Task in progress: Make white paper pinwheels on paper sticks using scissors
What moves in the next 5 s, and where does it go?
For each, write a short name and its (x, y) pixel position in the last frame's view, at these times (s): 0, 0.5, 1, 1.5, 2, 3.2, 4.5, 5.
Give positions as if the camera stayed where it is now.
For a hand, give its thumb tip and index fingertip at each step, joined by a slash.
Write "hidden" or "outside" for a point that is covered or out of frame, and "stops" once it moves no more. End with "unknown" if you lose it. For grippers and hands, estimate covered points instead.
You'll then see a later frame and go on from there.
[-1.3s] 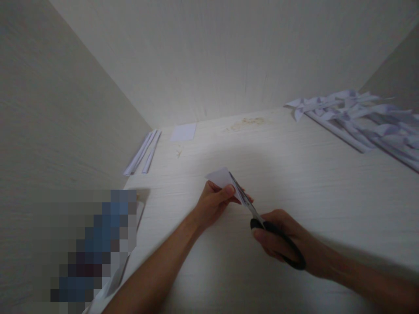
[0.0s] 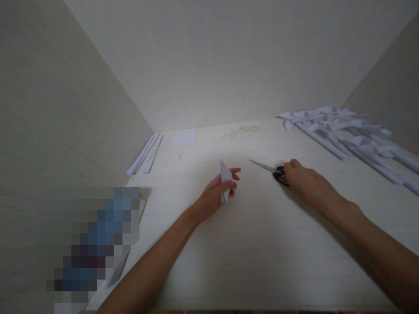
white paper square with diagonal cuts: (225, 179) (247, 190) (247, 194) (245, 190) (250, 183) (240, 182) (238, 168) (233, 176)
left hand: (234, 182)/(240, 172) (253, 199)/(256, 181) (246, 190)/(255, 186) (236, 181)/(243, 184) (234, 186)/(229, 178) (240, 183)/(232, 177) (222, 173)/(234, 171) (237, 181)/(234, 175)
right hand: (284, 177)/(287, 178) (245, 197)/(244, 188) (251, 191)/(246, 184) (253, 192)/(253, 173) (252, 194)/(259, 182) (247, 194)/(249, 184) (252, 192)/(245, 188) (245, 199)/(245, 197)

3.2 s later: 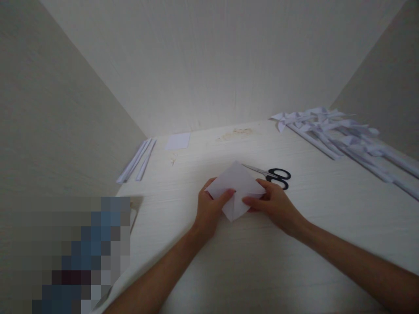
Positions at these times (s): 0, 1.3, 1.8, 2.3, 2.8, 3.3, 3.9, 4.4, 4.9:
black-handled scissors: (268, 174) (268, 174) (268, 174) (268, 174) (267, 174) (258, 177) (242, 213) stops
white paper square with diagonal cuts: (235, 188) (232, 173) (227, 182) (226, 180) (201, 170) (195, 168) stops
left hand: (234, 189)/(226, 182) (215, 180)/(228, 176) (231, 187)/(228, 181) (234, 188)/(231, 185) (213, 176)/(209, 176) (207, 174)/(204, 174) stops
right hand: (242, 200)/(244, 189) (247, 198)/(240, 194) (240, 205)/(240, 203) (245, 193)/(257, 192) (270, 179)/(272, 178) (265, 183)/(263, 186) (235, 225)/(256, 229) stops

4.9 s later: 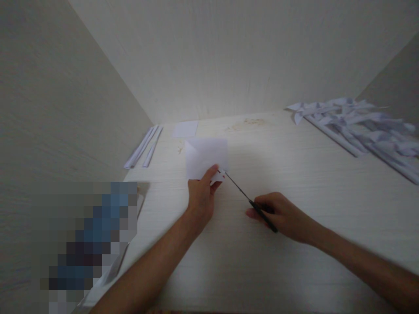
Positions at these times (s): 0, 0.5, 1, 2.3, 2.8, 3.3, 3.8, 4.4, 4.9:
black-handled scissors: (251, 202) (280, 177) (303, 160) (279, 178) (281, 181) (283, 178) (260, 197) (257, 201) (275, 179)
white paper square with diagonal cuts: (206, 159) (232, 166) (246, 169) (235, 171) (236, 171) (241, 176) (206, 158) (209, 160) (215, 160)
left hand: (219, 166)/(212, 161) (243, 177)/(238, 171) (242, 182)/(242, 179) (243, 178)/(238, 175) (243, 179)/(240, 177) (252, 184)/(248, 183) (222, 162)/(217, 158) (225, 164)/(217, 155) (231, 168)/(227, 168)
right hand: (243, 215)/(267, 222) (250, 193)/(259, 190) (270, 171)/(278, 170) (249, 201)/(260, 193) (249, 200)/(262, 192) (251, 192)/(266, 192) (248, 208)/(270, 222) (245, 212)/(269, 221) (248, 199)/(261, 200)

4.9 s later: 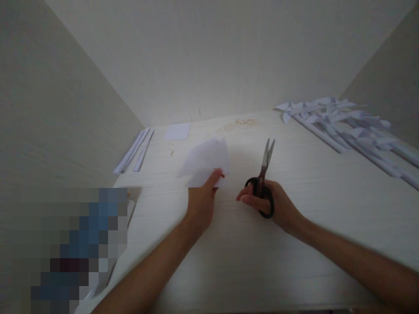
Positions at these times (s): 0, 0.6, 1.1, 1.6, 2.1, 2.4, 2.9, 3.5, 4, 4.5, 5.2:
black-handled scissors: (262, 179) (271, 168) (283, 159) (282, 161) (267, 178) (269, 176) (270, 175) (247, 200) (247, 199) (251, 190) (283, 167)
white paper square with diagonal cuts: (205, 162) (234, 173) (233, 176) (227, 177) (225, 173) (225, 173) (231, 176) (192, 158) (196, 159) (194, 159) (237, 167)
left hand: (220, 170)/(217, 170) (220, 172)/(229, 171) (234, 180)/(232, 176) (236, 182)/(226, 168) (234, 178)/(225, 168) (234, 179)/(229, 173) (240, 183)/(237, 180) (209, 164)/(203, 159) (213, 166)/(208, 164) (210, 166)/(203, 159) (227, 176)/(226, 179)
right hand: (238, 199)/(251, 200) (249, 189)/(261, 184) (256, 173)/(264, 172) (255, 172)/(260, 174) (240, 200)/(251, 192) (240, 196)/(252, 189) (241, 189)/(254, 188) (236, 216)/(260, 217) (237, 212)/(260, 217) (236, 205)/(253, 207) (252, 178)/(262, 177)

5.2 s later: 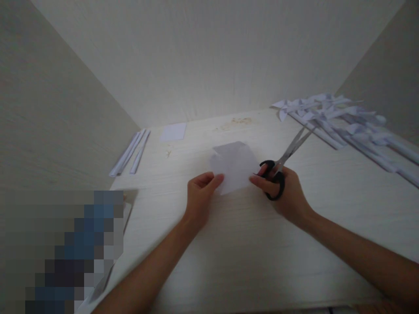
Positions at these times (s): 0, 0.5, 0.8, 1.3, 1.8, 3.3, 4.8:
black-handled scissors: (280, 165) (283, 159) (272, 166) (264, 177) (267, 175) (246, 200) (260, 164)
white paper square with diagonal cuts: (234, 167) (234, 176) (229, 177) (220, 173) (227, 174) (194, 163) (192, 175)
left hand: (223, 176)/(223, 179) (239, 186)/(235, 180) (235, 179)/(227, 175) (231, 178)/(225, 174) (239, 185)/(234, 177) (210, 165)/(205, 165) (206, 178)/(201, 176)
right hand: (249, 178)/(259, 176) (253, 173)/(261, 171) (244, 180)/(254, 181) (237, 202)/(246, 193) (238, 191)/(252, 188) (234, 214)/(256, 221) (264, 170)/(270, 173)

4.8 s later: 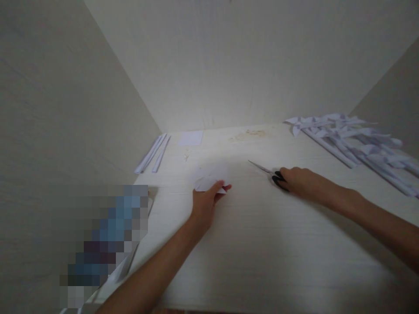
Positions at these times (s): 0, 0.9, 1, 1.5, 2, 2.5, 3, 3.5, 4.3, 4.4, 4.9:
black-handled scissors: (273, 174) (265, 170) stops
white paper square with diagonal cuts: (212, 177) (183, 211) (181, 213) (174, 210) (226, 173) (238, 172) (239, 173) (239, 175) (241, 177) (243, 177) (248, 188)
small brass paper fastener: hidden hidden hidden (188, 151) (263, 193) (258, 191) (260, 191) (260, 196) (263, 193) (265, 191) (267, 194)
left hand: (224, 181)/(220, 179) (197, 216)/(193, 215) (195, 216)/(191, 216) (187, 211)/(187, 214) (243, 182)/(239, 181) (252, 180)/(248, 180) (255, 184)/(250, 183) (253, 187)/(252, 190) (261, 190)/(251, 188) (255, 196)/(246, 181) (244, 212)/(250, 210)
right hand: (277, 180)/(283, 183) (241, 155)/(245, 159) (225, 152)/(226, 149) (185, 152)/(186, 147) (265, 195)/(264, 195) (260, 196)/(257, 195) (261, 197)/(261, 190) (261, 198)/(256, 189) (265, 195)/(261, 194) (267, 193)/(266, 192) (267, 197)/(268, 196)

